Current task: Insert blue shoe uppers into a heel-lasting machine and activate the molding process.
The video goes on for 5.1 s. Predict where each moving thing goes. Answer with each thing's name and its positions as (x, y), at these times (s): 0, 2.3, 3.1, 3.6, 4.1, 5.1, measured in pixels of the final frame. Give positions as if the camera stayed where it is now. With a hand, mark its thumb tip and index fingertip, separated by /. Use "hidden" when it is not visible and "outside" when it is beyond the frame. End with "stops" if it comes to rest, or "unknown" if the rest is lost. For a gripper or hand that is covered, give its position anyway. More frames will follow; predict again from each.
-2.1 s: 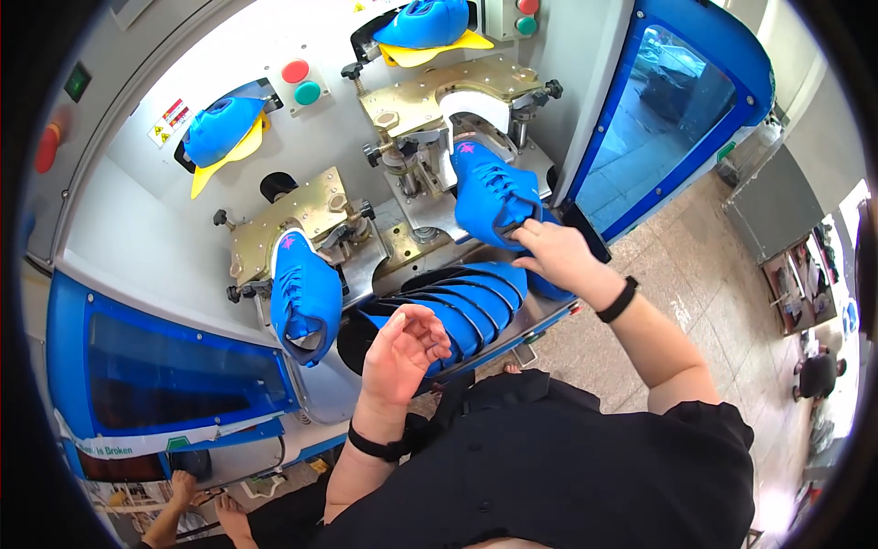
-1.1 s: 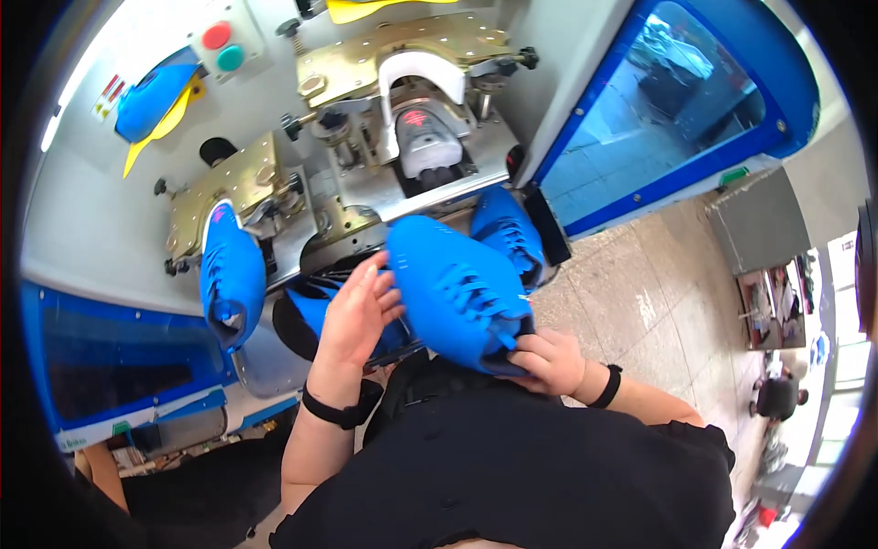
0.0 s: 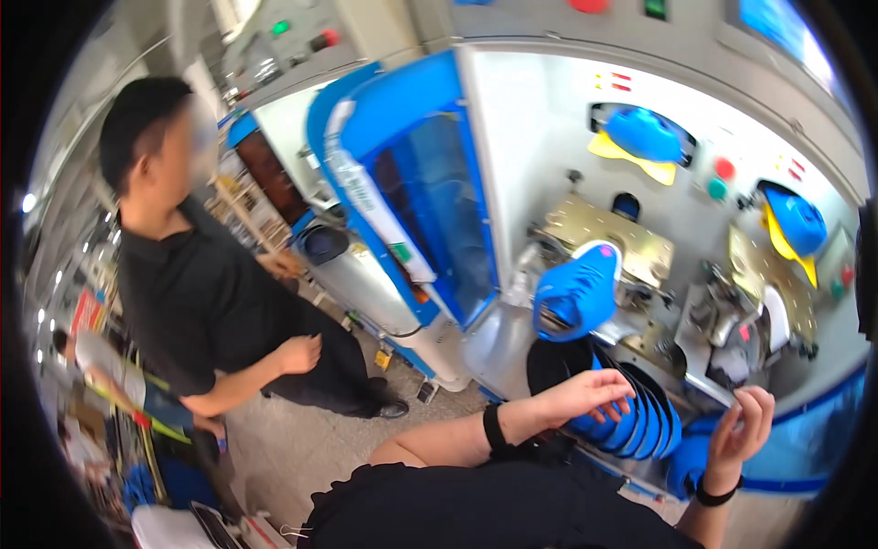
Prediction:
blue laced shoe upper: (796, 220) (795, 223) (737, 392) (737, 369) stops
left hand: (627, 388)/(631, 398) (611, 401)/(612, 416) (709, 422)/(708, 417) (704, 385)/(703, 399) stops
right hand: (738, 401)/(741, 393) (809, 250)/(824, 238) (691, 448)/(710, 448) (714, 388)/(723, 364) (717, 385)/(722, 370) (722, 370)/(734, 346)

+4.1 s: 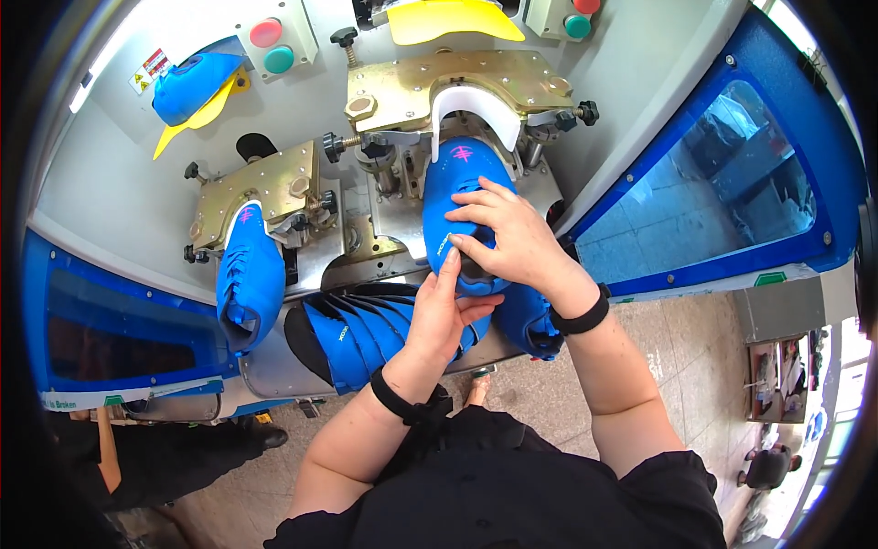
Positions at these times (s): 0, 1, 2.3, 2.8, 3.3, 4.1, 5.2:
blue laced shoe upper: (250, 279) (250, 279) (250, 279) (250, 279) (250, 279) hidden (309, 366)
blue laced shoe upper: (332, 343) (332, 343) (330, 346) (312, 375) (298, 339) (396, 268) outside
left hand: (449, 251)/(472, 254) (455, 252)/(474, 260) (361, 352)/(353, 339) (328, 382)/(338, 379) (346, 460)/(346, 435) (293, 255)/(276, 189) (357, 403)/(338, 390)
right hand: (460, 241)/(458, 219) (457, 220)/(460, 181) (365, 389)/(323, 375) (376, 384)/(324, 357) (398, 412)/(407, 365) (489, 397)/(488, 381) outside

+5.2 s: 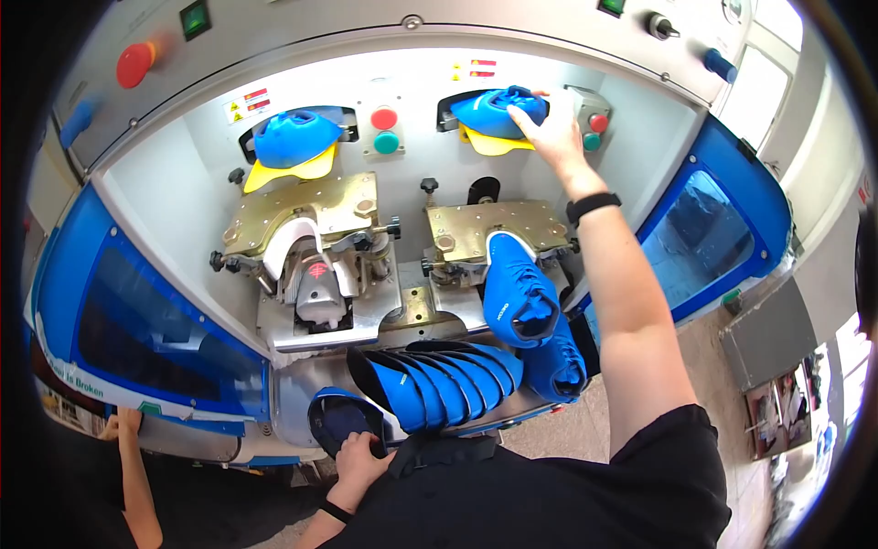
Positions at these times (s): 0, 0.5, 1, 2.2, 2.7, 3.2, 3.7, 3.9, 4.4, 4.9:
blue laced shoe upper: (344, 420) (333, 437) (332, 441) (316, 402) (308, 396) stops
blue laced shoe upper: (295, 137) (295, 137) (295, 137) (295, 137) (288, 140) (303, 308) (304, 313) (310, 315) (303, 313) (297, 313)
left hand: (396, 453)/(374, 443) (310, 434)/(311, 427) (239, 429)/(275, 415) (304, 437)/(281, 431) (300, 418)/(290, 420) (300, 401)/(311, 372) (306, 358)/(324, 352) (302, 358)/(327, 356) (299, 355)/(322, 353) (296, 355)/(319, 353)
right hand: (519, 111)/(543, 96) (569, 160)/(574, 143) (355, 464)/(325, 399) (349, 435)/(346, 424) (266, 128)/(275, 101) (314, 405)/(320, 387) (289, 358)/(286, 315) (290, 355)/(300, 318) (287, 354)/(299, 317) (281, 353)/(296, 314)

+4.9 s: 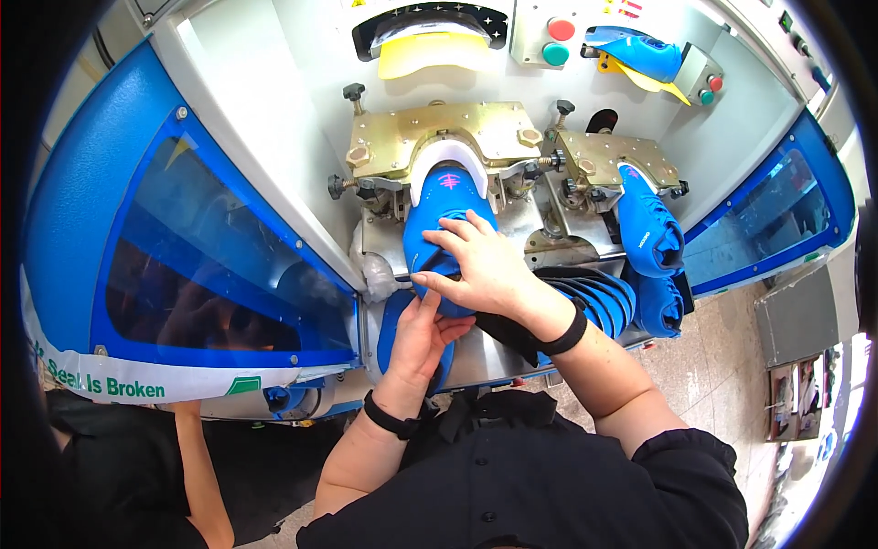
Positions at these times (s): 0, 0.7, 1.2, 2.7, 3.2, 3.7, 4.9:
blue laced shoe upper: (446, 231) (449, 241) (447, 247) (456, 247) stops
blue laced shoe upper: (525, 339) (525, 339) (525, 339) (535, 317) (517, 347) (536, 84) (433, 35)
left hand: (430, 283)/(448, 281) (429, 293)/(448, 298) (426, 293)/(447, 300) (463, 339)/(494, 297) (410, 330)/(422, 283) (370, 339)/(365, 289) outside
right hand: (419, 281)/(431, 233) (427, 262)/(449, 212) (436, 264)/(444, 214) (630, 313)/(620, 282) (600, 391)/(612, 374) (574, 202)/(601, 170) (505, 99)/(527, 85)

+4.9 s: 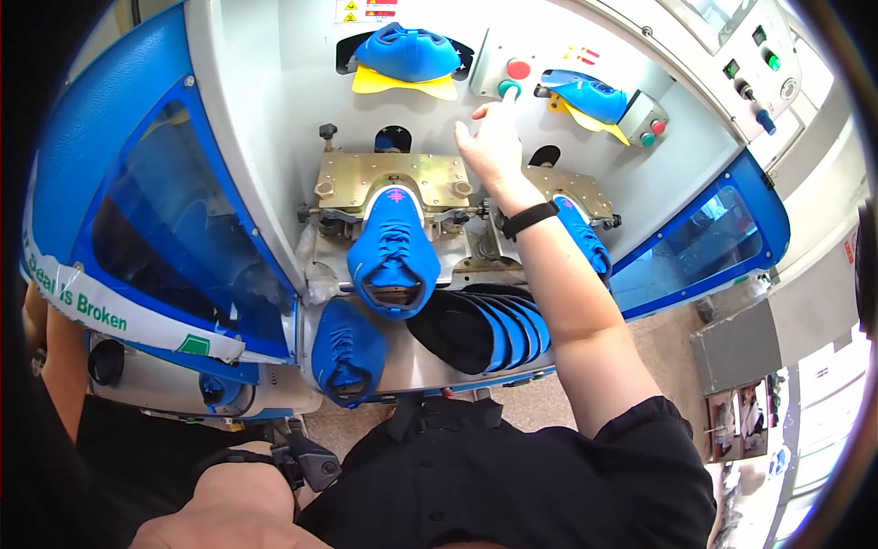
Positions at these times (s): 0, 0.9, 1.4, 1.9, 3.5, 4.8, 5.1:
blue laced shoe upper: (584, 240) (584, 240) (584, 240) (584, 240) (494, 279) (345, 355) (340, 350)
right hand: (458, 126)/(479, 115) (449, 158)/(467, 137) (479, 228)/(496, 209) (559, 241)/(569, 233) (548, 382)/(550, 365) (669, 503)/(635, 486) (613, 412)/(597, 370)

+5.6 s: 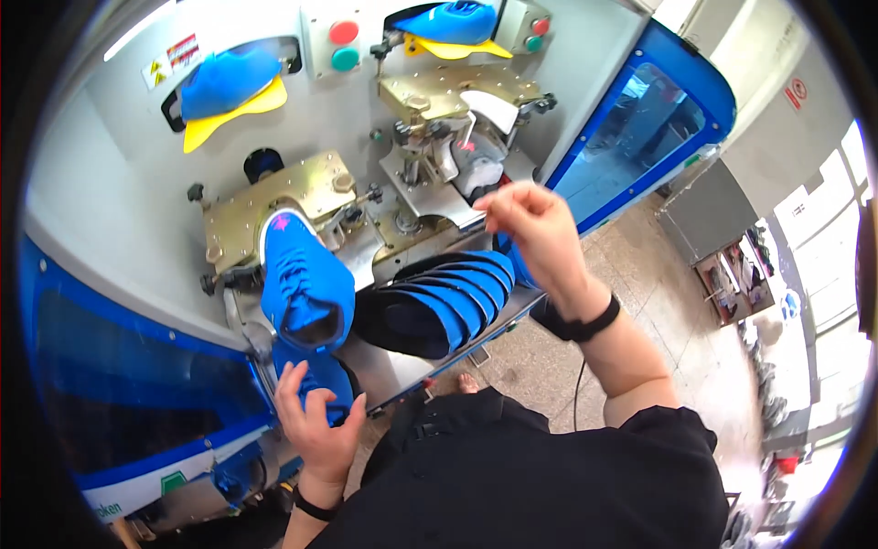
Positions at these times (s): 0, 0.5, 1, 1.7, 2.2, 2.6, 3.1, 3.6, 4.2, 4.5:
blue laced shoe upper: (316, 380) (316, 399) stops
blue laced shoe upper: (450, 22) (447, 23) (510, 183) (491, 176) (491, 175) (492, 178) (492, 186) (493, 189) (499, 182) (499, 182)
blue laced shoe upper: (409, 321) (409, 321) (409, 321) (409, 321) (409, 321) (409, 321) (409, 321) (409, 321) (427, 321) (443, 255)
left hand: (355, 398)/(331, 402) (433, 368)/(419, 374) (502, 271)/(491, 260) (497, 203)/(496, 214) (496, 207)/(494, 214) (492, 207)/(493, 217) (490, 217)/(490, 230) (501, 229)/(491, 245) (354, 368)/(381, 384) (441, 298)/(443, 269)
right hand: (495, 201)/(490, 210) (466, 26)/(471, 9) (519, 267)/(539, 252) (495, 199)/(484, 182) (496, 200)/(485, 181) (491, 193)/(481, 173) (484, 191)/(471, 167) (485, 187)/(473, 165) (457, 289)/(454, 281) (523, 235)/(494, 238)

